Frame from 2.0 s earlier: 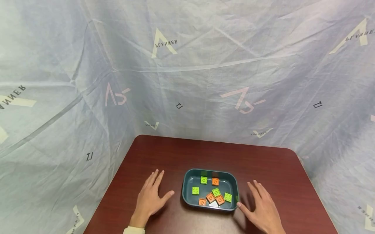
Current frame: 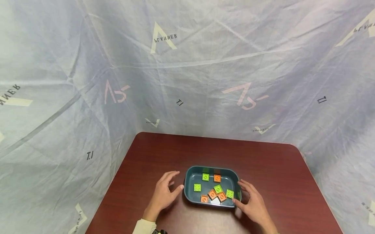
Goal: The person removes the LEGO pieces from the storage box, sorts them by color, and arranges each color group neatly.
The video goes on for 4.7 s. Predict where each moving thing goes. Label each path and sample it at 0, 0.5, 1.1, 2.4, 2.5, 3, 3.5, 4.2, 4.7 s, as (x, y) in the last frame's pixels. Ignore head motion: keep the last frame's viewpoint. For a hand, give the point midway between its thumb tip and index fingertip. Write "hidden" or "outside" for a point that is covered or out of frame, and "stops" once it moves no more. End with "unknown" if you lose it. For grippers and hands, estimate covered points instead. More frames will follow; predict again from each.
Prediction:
lime green square LEGO piece: (197, 187) (197, 187) (197, 187) (199, 188) (199, 188) (201, 189) (204, 189) (207, 189) (208, 187)
left hand: (182, 180) (193, 180) (200, 183) (202, 188) (201, 188) (204, 190) (206, 190) (209, 192) (210, 189)

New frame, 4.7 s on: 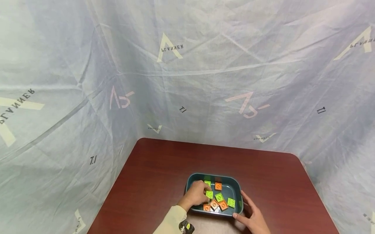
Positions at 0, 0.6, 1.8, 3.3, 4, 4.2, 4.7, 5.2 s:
lime green square LEGO piece: (209, 194) (205, 187) (183, 171) (182, 176) stops
left hand: (211, 196) (207, 188) (183, 172) (182, 177) (182, 176) (182, 176) (181, 172) (190, 169)

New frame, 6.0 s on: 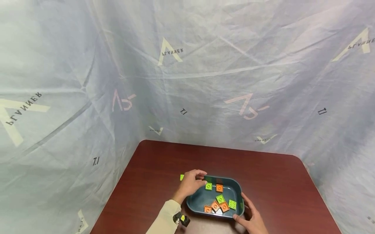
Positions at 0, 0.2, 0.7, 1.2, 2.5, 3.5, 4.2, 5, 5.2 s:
lime green square LEGO piece: (209, 187) (209, 187) (209, 187) (208, 186) (210, 187) (212, 182) (208, 180) (201, 175) (198, 175)
left hand: (207, 179) (209, 181) (211, 183) (212, 186) (213, 189) (214, 184) (211, 181) (202, 176) (198, 175)

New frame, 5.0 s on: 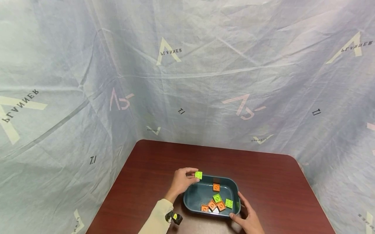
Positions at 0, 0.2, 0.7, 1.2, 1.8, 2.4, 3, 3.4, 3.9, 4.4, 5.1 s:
lime green square LEGO piece: (199, 175) (196, 174) (186, 171) (177, 170) (174, 172) (173, 174) stops
left hand: (199, 175) (196, 175) (185, 172) (177, 171) (173, 172) (173, 174) (173, 176) (173, 176) (172, 175) (171, 173) (187, 175)

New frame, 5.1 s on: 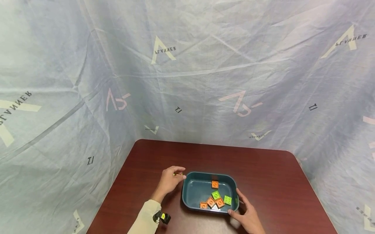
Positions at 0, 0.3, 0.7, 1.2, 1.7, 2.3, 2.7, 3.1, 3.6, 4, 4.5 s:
orange square LEGO piece: (203, 205) (203, 205) (203, 205) (203, 205) (203, 205) (204, 206) (205, 206) (205, 205) (206, 201) (207, 195) (205, 192)
left hand: (186, 173) (193, 178) (200, 183) (203, 193) (205, 203) (206, 204) (205, 207) (205, 207) (208, 202) (211, 198) (211, 194)

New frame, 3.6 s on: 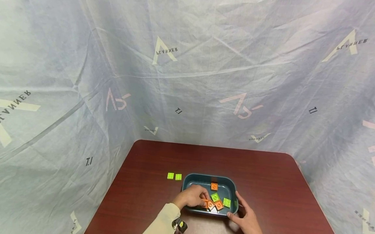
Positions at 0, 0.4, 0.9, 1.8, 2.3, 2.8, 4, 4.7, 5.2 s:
orange square LEGO piece: (206, 203) (206, 197) (205, 194) (201, 186) (195, 180) (187, 175) (177, 182) (178, 185) (178, 186)
left hand: (208, 204) (210, 200) (211, 196) (205, 188) (199, 182) (190, 176) (179, 183) (179, 186) (179, 187)

